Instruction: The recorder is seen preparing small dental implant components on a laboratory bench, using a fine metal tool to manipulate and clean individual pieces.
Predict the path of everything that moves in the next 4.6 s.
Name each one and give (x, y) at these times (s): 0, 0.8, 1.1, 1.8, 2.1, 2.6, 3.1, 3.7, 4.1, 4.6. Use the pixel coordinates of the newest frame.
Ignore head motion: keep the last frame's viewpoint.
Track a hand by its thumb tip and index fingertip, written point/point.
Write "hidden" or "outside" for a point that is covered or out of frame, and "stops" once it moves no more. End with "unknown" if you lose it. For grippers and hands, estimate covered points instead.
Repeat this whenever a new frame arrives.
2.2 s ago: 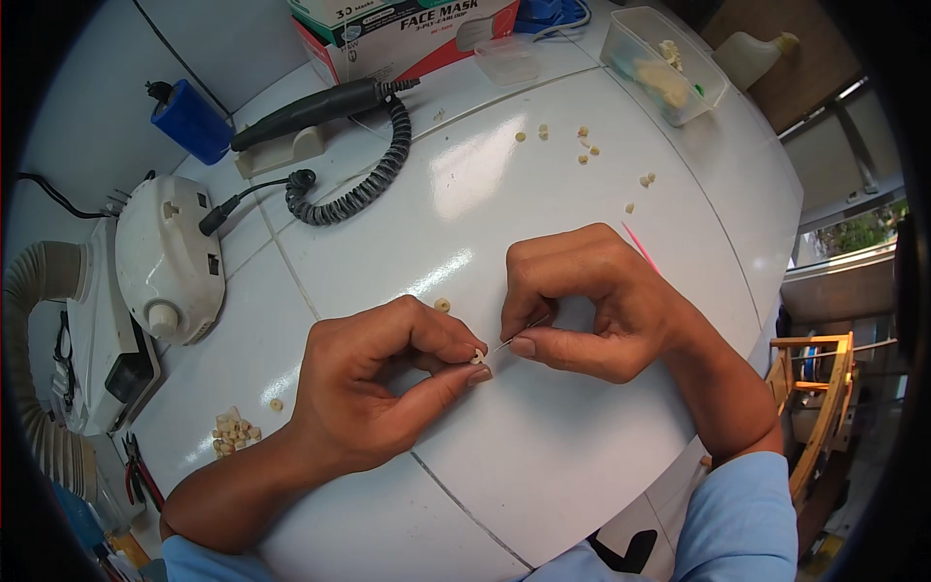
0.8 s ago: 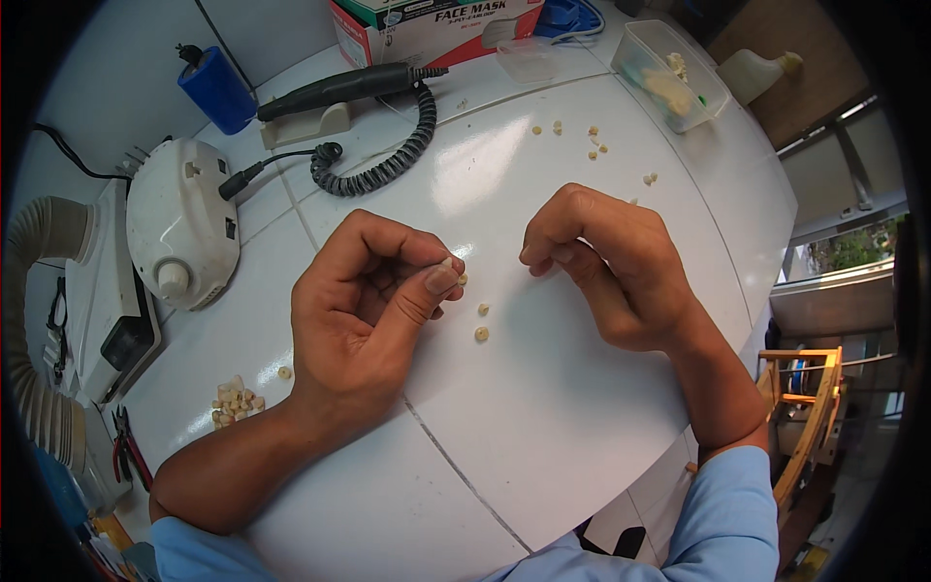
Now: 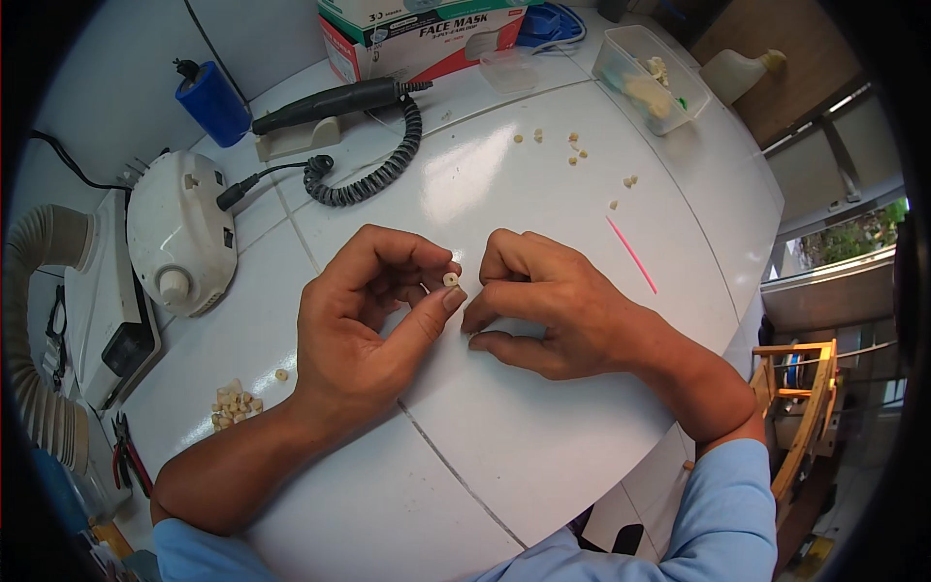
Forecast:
small ivory dental piece: (451, 279) (464, 303) (468, 310) (477, 326) (471, 319) (472, 320) (473, 319) hidden hidden hidden
left hand: (449, 300)/(435, 261) (453, 319)/(448, 289) (450, 330)/(460, 314) (458, 339)/(459, 321) (461, 332)/(459, 293) (465, 335)/(460, 293) (459, 338)/(458, 306) (460, 331)/(456, 317) (455, 315)/(450, 303) (452, 328)/(451, 315)
right hand: (487, 341)/(490, 327) (513, 300)/(509, 284) (534, 306)/(512, 296) (522, 321)/(495, 309) (515, 316)/(489, 294) (518, 320)/(493, 305) (515, 323)/(495, 309) (512, 317)/(498, 305) (510, 299)/(507, 293) (512, 309)/(513, 286)

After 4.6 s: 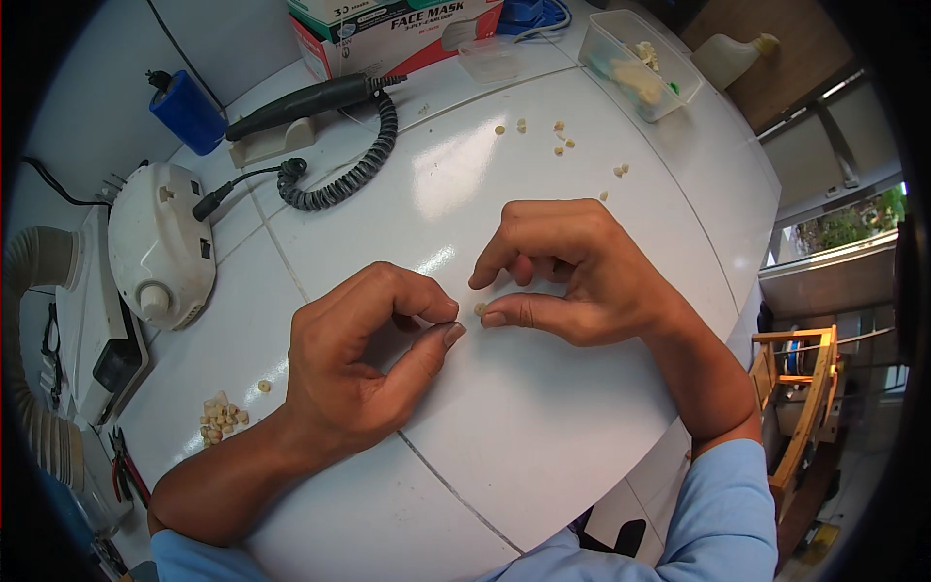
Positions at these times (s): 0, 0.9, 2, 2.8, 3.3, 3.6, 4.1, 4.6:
thin metal tool: hidden (493, 305) (474, 339) stops
small ivory dental piece: hidden (455, 327) (456, 347) (452, 340) (453, 342) (456, 341) stops
left hand: (435, 333)/(433, 320) (456, 343)/(452, 314) (471, 361)/(440, 346) (466, 354)/(452, 331) (464, 358)/(454, 336) (462, 357)/(456, 333) (467, 353)/(459, 318) (463, 352)/(448, 334)
right hand: (498, 311)/(498, 286) (506, 296)/(490, 291) (505, 335)/(499, 330) (511, 334)/(511, 331) (501, 341)/(502, 335) stops

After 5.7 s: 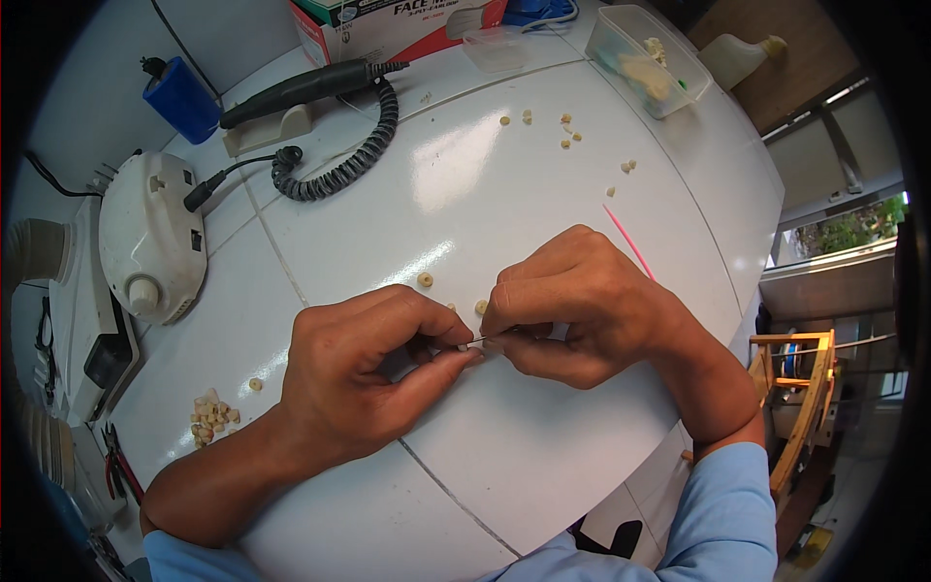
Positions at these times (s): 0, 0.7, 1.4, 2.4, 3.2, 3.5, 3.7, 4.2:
left hand: (457, 357)/(449, 343) (454, 358)/(446, 339) (453, 358)/(448, 346) (454, 365)/(450, 353) (457, 364)/(443, 358) (459, 365)/(439, 360) stops
right hand: (510, 333)/(528, 333) (521, 331)/(517, 333) (515, 335)/(513, 344) (518, 339)/(513, 347) (518, 346)/(500, 349) (526, 345)/(507, 350) (530, 344)/(511, 350) (532, 338)/(516, 344)

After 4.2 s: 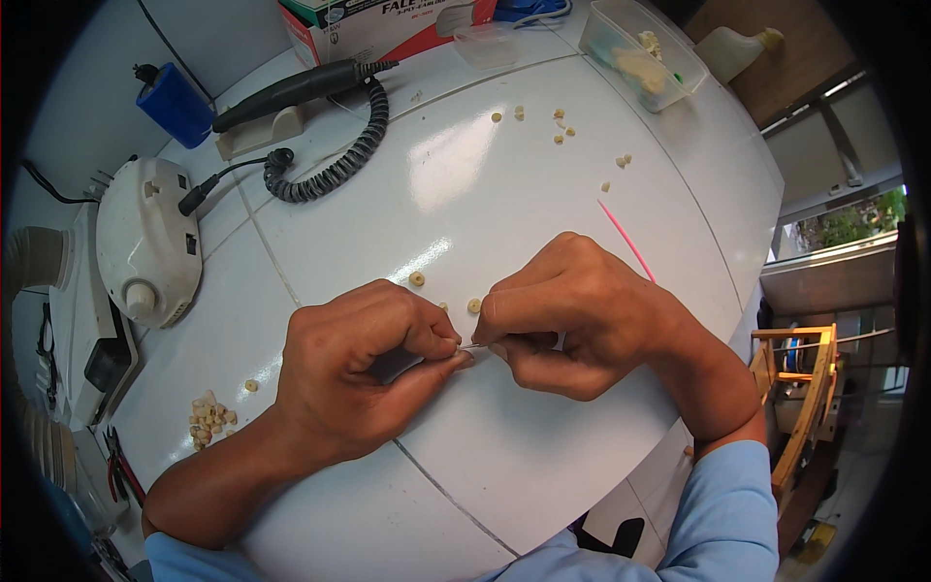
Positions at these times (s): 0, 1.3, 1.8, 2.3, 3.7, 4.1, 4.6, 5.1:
thin metal tool: (473, 346) (475, 345) (472, 348) (473, 351) (509, 315) (490, 340) (483, 343) (482, 349)
left hand: (451, 360)/(426, 360) (457, 368)/(440, 354) (452, 367)/(437, 358) (447, 371)/(433, 363) (459, 323)/(463, 307) (456, 330)/(456, 320) (453, 339)/(451, 331) (456, 347)/(449, 336)
right hand: (526, 337)/(510, 343) (523, 338)/(517, 347) (519, 340)/(513, 349) (522, 342)/(520, 349) (530, 328)/(524, 336) (509, 351)/(509, 351) (500, 358)/(504, 360) (509, 364)/(503, 363)

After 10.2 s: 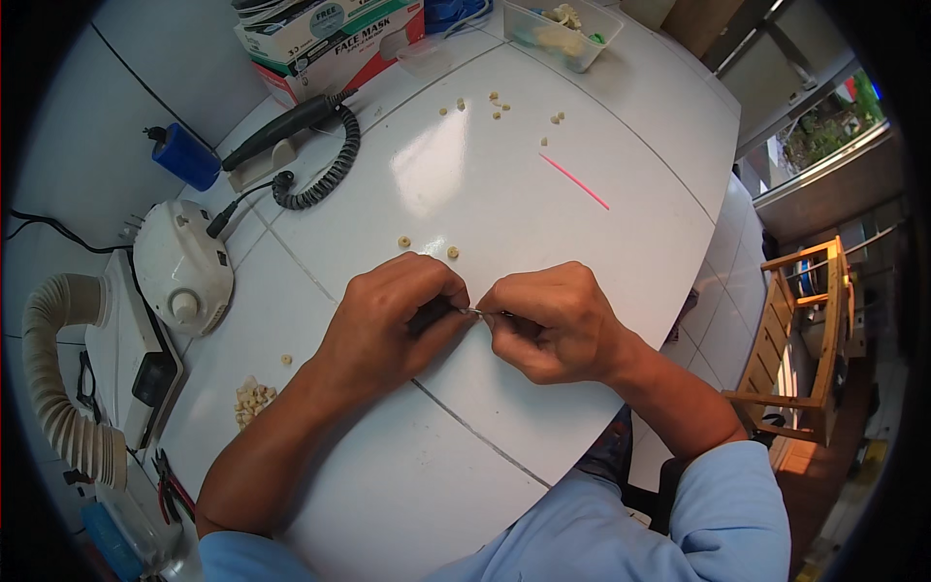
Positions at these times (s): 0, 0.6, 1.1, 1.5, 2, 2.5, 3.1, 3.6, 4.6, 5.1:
thin metal tool: (479, 311) (481, 315) (481, 315) (482, 316) (486, 300) (484, 297) (482, 299) (481, 298) (439, 124) (446, 248)
small ivory dental piece: hidden hidden hidden hidden (461, 294) (463, 292) (466, 297) (466, 298) (439, 261) (437, 266)
left hand: (460, 318)/(453, 302) (463, 323)/(460, 307) (465, 324)/(460, 308) (465, 324)/(460, 309) (446, 303)/(456, 291) (445, 306)/(460, 289) (450, 310)/(466, 292) (452, 310)/(464, 293) (431, 273)/(430, 256) (423, 279)/(424, 260)
right hand: (511, 320)/(496, 319) (514, 324)/(500, 323) (515, 324)/(503, 326) (514, 322)/(504, 325) (514, 308)/(513, 310) (510, 304)/(499, 303) (504, 307)/(513, 312) (506, 308)/(518, 315) (452, 149)/(443, 114) (490, 233)/(476, 234)

